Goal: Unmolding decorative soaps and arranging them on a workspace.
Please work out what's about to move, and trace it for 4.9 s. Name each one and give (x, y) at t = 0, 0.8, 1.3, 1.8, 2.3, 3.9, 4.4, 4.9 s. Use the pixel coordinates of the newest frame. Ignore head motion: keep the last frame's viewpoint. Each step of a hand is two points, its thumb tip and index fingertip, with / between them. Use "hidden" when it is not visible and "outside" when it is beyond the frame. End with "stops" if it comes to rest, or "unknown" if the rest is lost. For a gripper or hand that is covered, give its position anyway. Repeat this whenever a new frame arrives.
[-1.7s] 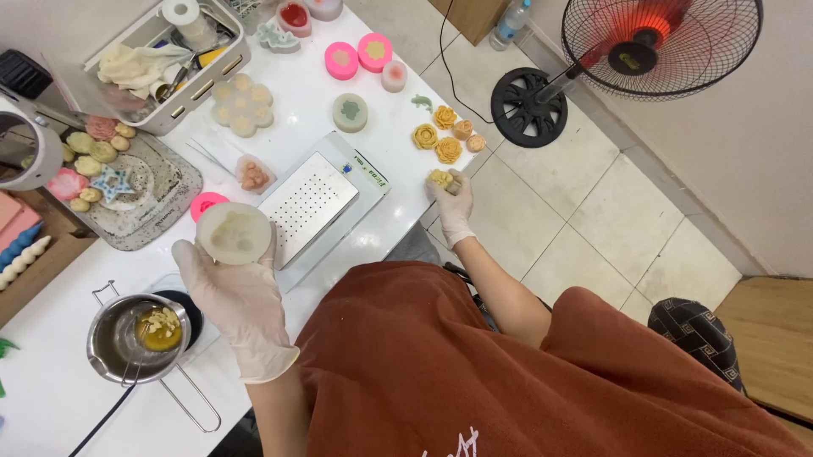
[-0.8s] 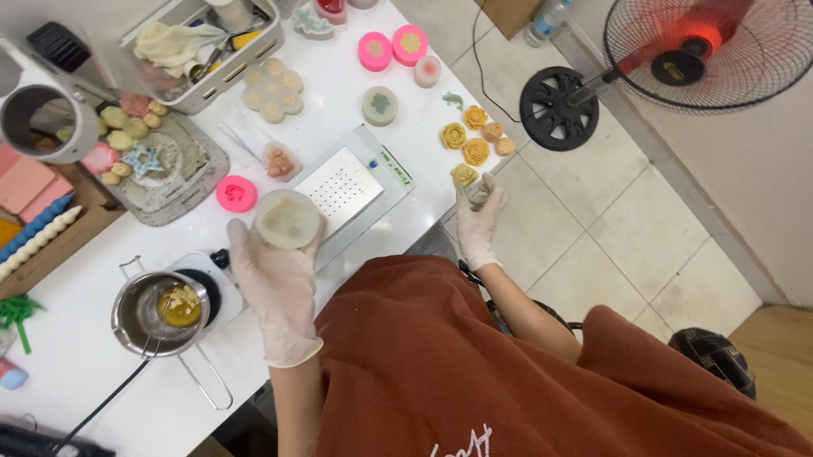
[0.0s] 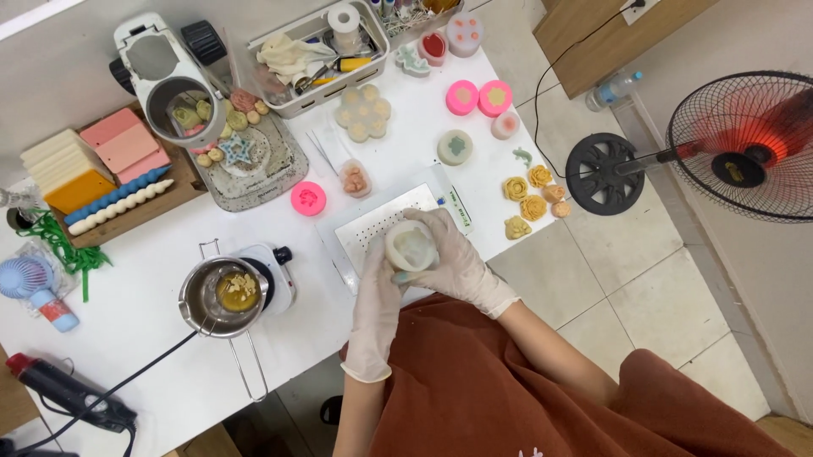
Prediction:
translucent white round silicone mold: (412, 246) (463, 139) (422, 213) (293, 368) outside hidden hidden hidden
large pink silicone flower mold: (495, 98) (495, 98) (495, 98) (495, 98) (495, 98) (495, 98) (495, 98) (480, 117)
beige lotus flower soap: (497, 96) (497, 96) (497, 96) (497, 96) (497, 96) (497, 96) (497, 96) (483, 117)
left hand: (373, 242)/(397, 228) (439, 213)/(393, 192) (448, 242)/(387, 211) (298, 419)/(257, 366) outside unknown
right hand: (398, 285)/(411, 211) (454, 162)/(463, 109) (441, 229)/(420, 181) (337, 344)/(300, 313) (243, 426)/(208, 403) (499, 180)/(495, 153) (500, 119)/(513, 92) (472, 135)/(491, 100)

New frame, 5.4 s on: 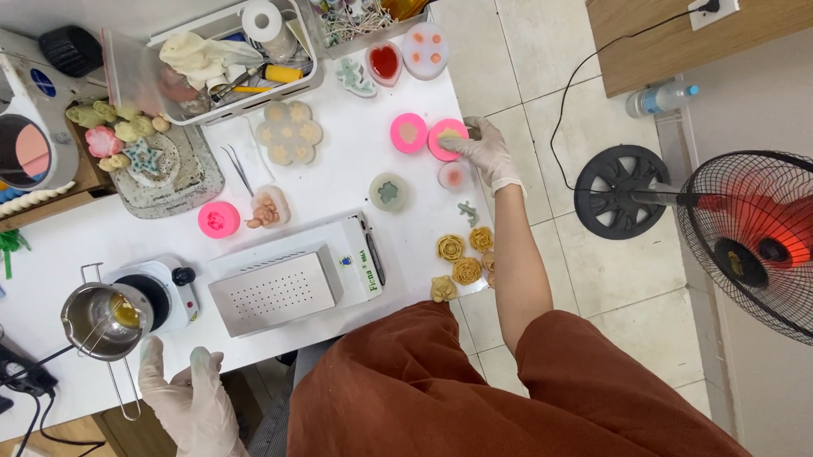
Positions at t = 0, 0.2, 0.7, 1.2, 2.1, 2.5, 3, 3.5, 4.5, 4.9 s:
large pink silicone flower mold: (447, 138) (447, 138) (447, 138) (437, 132) (276, 335) (258, 340) (241, 367) (235, 379) (251, 352) (265, 340)
beige lotus flower soap: (448, 136) (448, 136) (448, 136) (439, 133) (271, 341) (255, 347) (235, 375) (227, 386) (244, 361) (260, 347)
left hand: (204, 354)/(152, 350) (207, 355)/(157, 352) (216, 359)/(164, 352) (210, 371)/(155, 364) (260, 365)/(268, 326) (188, 393)/(218, 352) (131, 414)/(168, 396) (109, 424)/(155, 410) (142, 398)/(185, 387) (170, 363)/(215, 358)
right hand: (441, 143)/(461, 121) (440, 142)/(461, 122) (430, 146)/(466, 111) (423, 158)/(445, 108) (230, 432)/(204, 359) (204, 393)/(231, 361) (192, 432)/(214, 409) (183, 456)/(209, 429) (203, 417)/(228, 398) (231, 399)/(250, 389)

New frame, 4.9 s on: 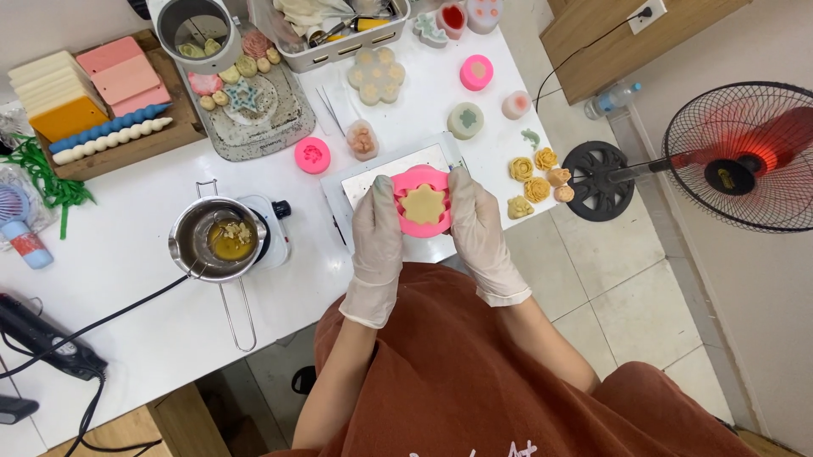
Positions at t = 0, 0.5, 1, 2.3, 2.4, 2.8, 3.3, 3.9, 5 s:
large pink silicone flower mold: (423, 202) (424, 198) (413, 193) (407, 191) (407, 193) (409, 188) (411, 228) (417, 248) (405, 251)
beige lotus flower soap: (423, 204) (424, 200) hidden hidden hidden hidden (410, 212) (419, 245) (409, 248)
left hand: (385, 183)/(405, 196) (381, 179)/(409, 191) (398, 187)/(405, 166) (404, 187)/(394, 181) (405, 189)/(394, 181) (398, 192)/(394, 180) (404, 231)/(396, 225) (410, 259)/(390, 263) (400, 276)/(381, 239)
right hand: (462, 182)/(448, 207) (462, 178)/(448, 200) (434, 209)/(440, 167) (422, 186)/(425, 181) (420, 188)/(424, 183) (415, 189)/(423, 177) (428, 230)/(431, 209) (429, 256)/(439, 251) (414, 278)/(415, 228)

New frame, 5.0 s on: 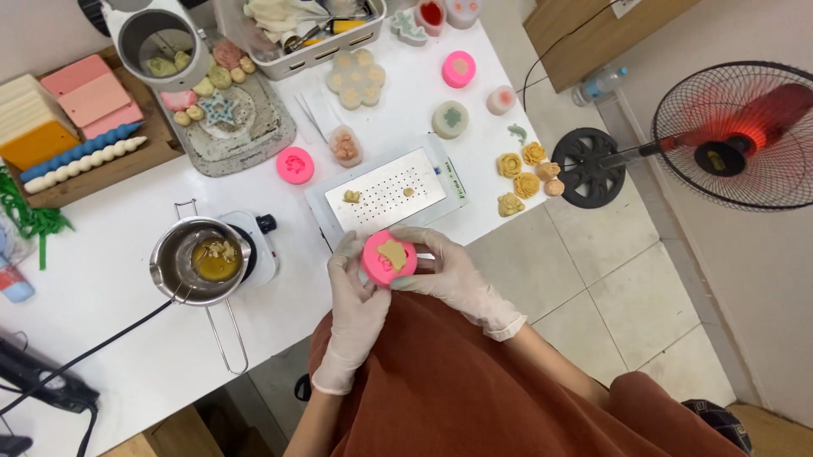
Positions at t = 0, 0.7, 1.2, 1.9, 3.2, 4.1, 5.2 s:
large pink silicone flower mold: (389, 258) (394, 259) (387, 266) (397, 259) (397, 248) (397, 240) (385, 229)
beige lotus flower soap: (393, 254) (393, 257) (385, 268) (408, 256) (405, 235) (406, 226) (433, 202)
left hand: (386, 283)/(363, 247) (364, 243)/(380, 235) (345, 232)/(380, 231) (370, 219)/(390, 249) (377, 213)/(384, 245) (383, 207)/(387, 232) (358, 207)/(374, 237)
right hand: (398, 286)/(398, 233) (412, 241)/(404, 236) (413, 256)/(410, 236) (426, 257)/(412, 234) (408, 251)/(406, 226) (406, 243)/(403, 215) (436, 198)/(419, 185)

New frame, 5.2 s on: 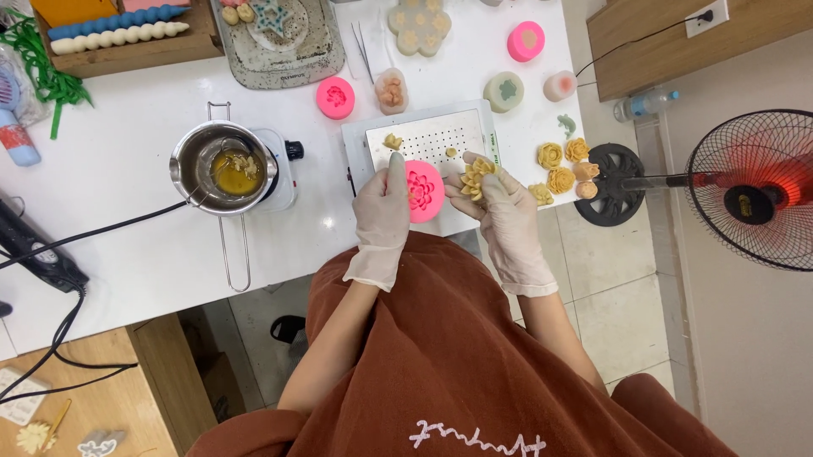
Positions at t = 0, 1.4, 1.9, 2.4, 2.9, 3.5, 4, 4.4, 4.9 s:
large pink silicone flower mold: (419, 192) (365, 183) (376, 189) (391, 203) (398, 208) (397, 202) stops
beige lotus flower soap: (476, 179) (423, 144) stops
left hand: (399, 161)/(404, 197) (341, 169)/(354, 173) (341, 169)/(363, 185) (360, 176)/(373, 201) (376, 182)/(383, 208) (377, 182)/(377, 203) stops
right hand: (484, 174)/(468, 157) (380, 199)/(371, 175) (381, 205)/(379, 179) (395, 217)/(395, 200) (404, 221)/(406, 208) (433, 144)/(436, 134) (464, 149)/(470, 130) (452, 154)/(457, 131) (433, 155)/(434, 137)

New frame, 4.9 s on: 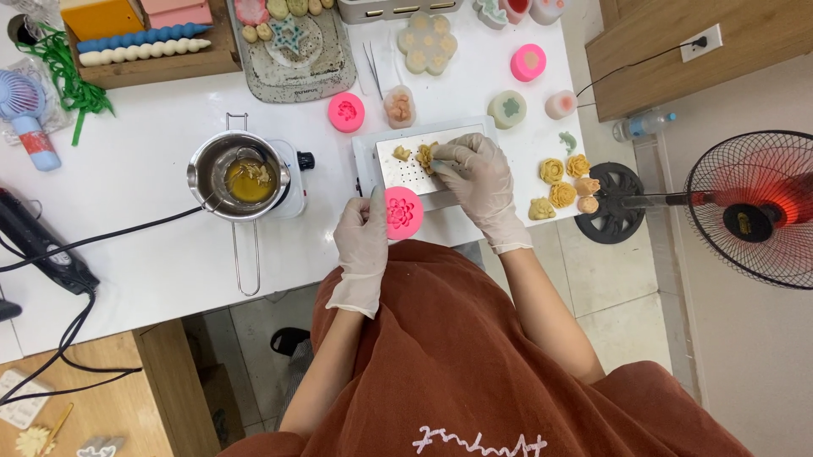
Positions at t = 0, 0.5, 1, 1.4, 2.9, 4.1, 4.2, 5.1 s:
larger beige soap fragment: (401, 154) (401, 154) (428, 145) (427, 151) hidden hidden hidden hidden
right hand: (438, 168)/(440, 150) (423, 162)/(429, 133) (419, 158)/(423, 138) (439, 165)/(437, 151) (441, 141)/(439, 136) (437, 154)/(440, 145) (439, 153)/(443, 145) (439, 159)/(432, 146)

